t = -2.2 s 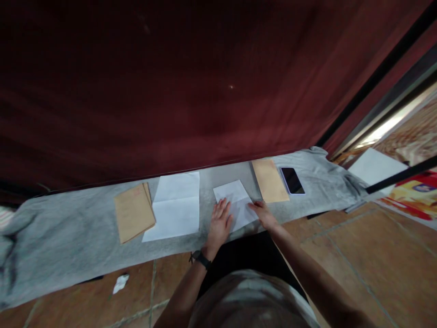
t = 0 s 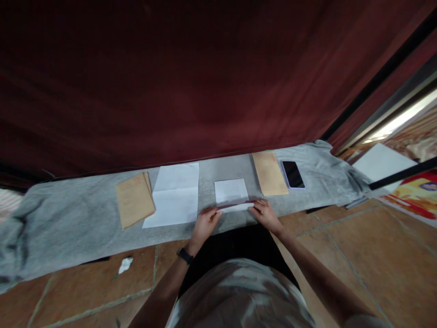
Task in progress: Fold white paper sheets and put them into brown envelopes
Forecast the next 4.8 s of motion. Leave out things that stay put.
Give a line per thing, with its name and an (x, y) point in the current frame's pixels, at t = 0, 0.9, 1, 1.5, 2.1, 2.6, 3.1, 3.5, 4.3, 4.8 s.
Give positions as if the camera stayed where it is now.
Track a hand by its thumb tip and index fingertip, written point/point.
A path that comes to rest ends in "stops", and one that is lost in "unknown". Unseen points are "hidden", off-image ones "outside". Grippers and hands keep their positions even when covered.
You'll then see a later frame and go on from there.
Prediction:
folded white paper sheet: (232, 197) (230, 190) (230, 191) (230, 190) stops
left hand: (221, 212)/(222, 213) (217, 189)/(216, 194) (218, 190)/(218, 196) (217, 194)/(218, 197) (217, 194)/(215, 194) (232, 202)/(232, 190) (234, 202)/(234, 190) (234, 203)/(234, 190) (229, 201)/(229, 190) (233, 195)/(227, 183)
right hand: (250, 208)/(249, 210) (244, 189)/(248, 191) (244, 188)/(248, 190) (244, 189)/(243, 185) (234, 196)/(235, 185) (244, 186)/(245, 175) (258, 188)/(259, 179) (260, 188)/(260, 182) (234, 198)/(233, 188) (236, 199)/(234, 187)

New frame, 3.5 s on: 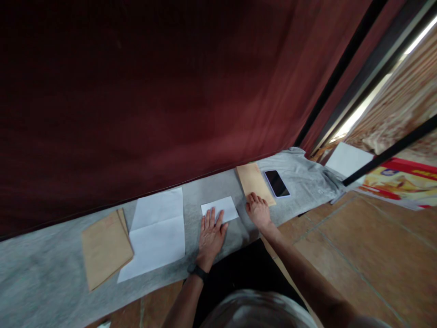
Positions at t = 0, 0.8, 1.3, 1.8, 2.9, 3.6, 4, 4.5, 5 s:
left hand: (225, 226)/(222, 212) (220, 225)/(217, 212) (222, 217)/(214, 205) (215, 218)/(206, 208) (214, 210)/(211, 204) (206, 224)/(201, 208) (230, 226)/(228, 213) (230, 221)/(227, 209) (224, 241)/(223, 226)
right hand: (249, 204)/(248, 198) (223, 221)/(222, 209) (226, 221)/(223, 208) (229, 220)/(230, 206) (224, 220)/(222, 207) (231, 226)/(226, 221) (230, 232)/(225, 218) (233, 234)/(229, 221) (236, 236)/(229, 226)

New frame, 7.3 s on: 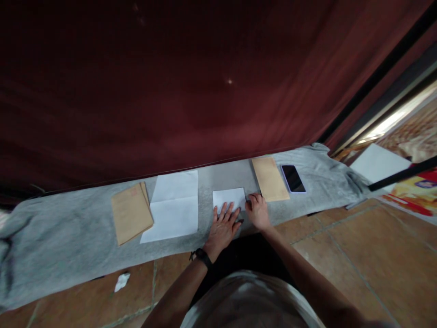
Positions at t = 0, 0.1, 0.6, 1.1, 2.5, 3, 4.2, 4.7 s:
folded white paper sheet: (229, 200) (229, 200) (229, 198) (235, 190) (232, 206) stops
left hand: (239, 224)/(241, 210) (239, 224)/(240, 211) (238, 219)/(236, 204) (227, 199)/(229, 194) (237, 229)/(229, 211) (231, 226)/(228, 210) (233, 221)/(229, 207) (225, 221)/(230, 211)
right hand: (248, 204)/(247, 197) (246, 202)/(245, 198) (244, 199)/(241, 198) (243, 210)/(236, 201) (242, 223)/(238, 210) (238, 224)/(236, 209) (240, 209)/(240, 196) (239, 222)/(236, 209)

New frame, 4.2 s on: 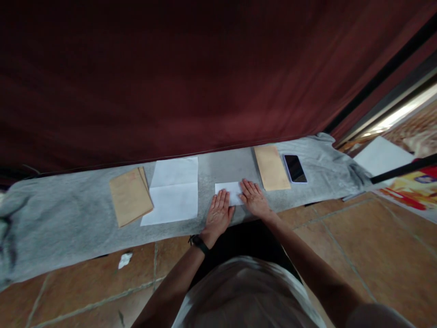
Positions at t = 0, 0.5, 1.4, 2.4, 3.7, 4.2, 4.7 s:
left hand: (232, 208)/(228, 194) (224, 208)/(229, 198) (226, 192)/(225, 193) (226, 196)/(224, 191) (234, 218)/(229, 203) (237, 229)/(228, 210) (214, 214)/(211, 200)
right hand: (240, 196)/(240, 184) (238, 208)/(236, 196) (248, 191)/(246, 190) (234, 204)/(231, 192) (230, 202)/(226, 194) (226, 202)/(219, 193) (237, 214)/(231, 203)

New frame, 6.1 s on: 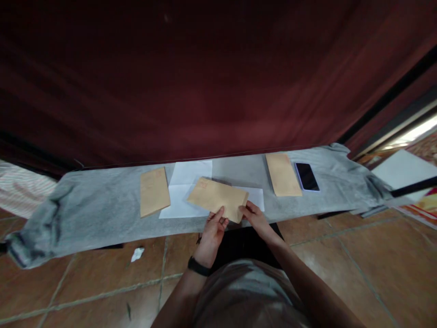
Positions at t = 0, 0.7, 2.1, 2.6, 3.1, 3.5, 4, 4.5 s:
brown envelope: (218, 199) (220, 204) (231, 219) (233, 221) (216, 210) (196, 197) stops
left hand: (224, 208)/(218, 213) (234, 224)/(232, 203) (234, 233)/(247, 211) (230, 233)/(246, 215) (215, 221)/(222, 197) (196, 209)/(196, 184) (249, 220)/(244, 200) (242, 215)/(237, 198)

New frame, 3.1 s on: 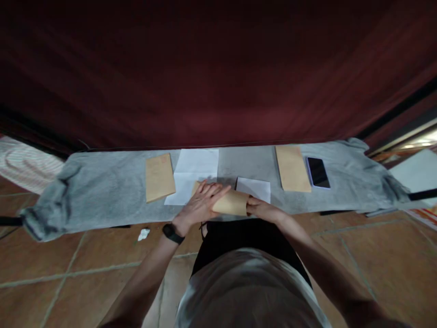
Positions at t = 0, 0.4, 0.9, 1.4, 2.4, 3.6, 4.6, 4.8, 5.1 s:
brown envelope: (222, 200) (202, 186) stops
left hand: (220, 211)/(229, 188) (201, 198)/(202, 173) (254, 213)/(250, 193) (247, 207)/(244, 190) (251, 193)/(248, 190) (246, 197)/(245, 194) (259, 185)/(261, 177) (259, 195)/(260, 186) (261, 197)/(260, 185)

